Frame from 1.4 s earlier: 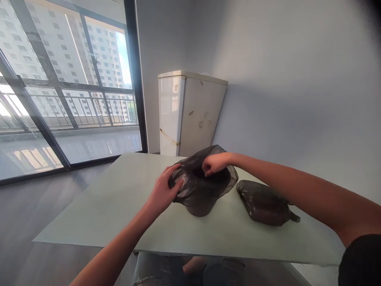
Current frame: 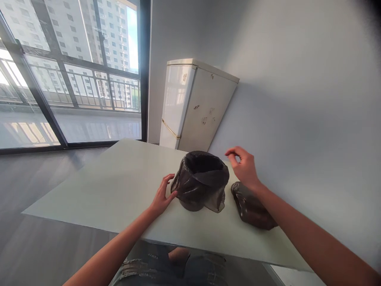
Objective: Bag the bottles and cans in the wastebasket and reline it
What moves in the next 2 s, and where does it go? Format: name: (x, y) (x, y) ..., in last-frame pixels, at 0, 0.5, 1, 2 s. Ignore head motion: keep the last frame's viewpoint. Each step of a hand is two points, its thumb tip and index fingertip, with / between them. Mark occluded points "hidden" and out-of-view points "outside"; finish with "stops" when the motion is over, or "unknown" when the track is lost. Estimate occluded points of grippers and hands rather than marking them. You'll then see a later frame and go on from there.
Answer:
black plastic trash bag liner: (201, 180) (200, 180) (199, 182) (234, 154)
mauve wastebasket with black rim: (199, 184) (199, 184) (197, 183) (232, 162)
left hand: (177, 190)/(174, 175) (172, 199)/(176, 183) (171, 196)/(174, 179) (168, 194)/(173, 185)

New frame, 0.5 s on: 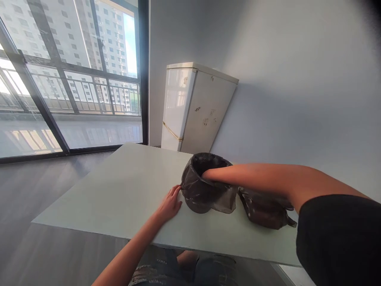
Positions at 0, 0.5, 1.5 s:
black plastic trash bag liner: (207, 183) (207, 184) (238, 155)
mauve wastebasket with black rim: (203, 186) (204, 185) (236, 163)

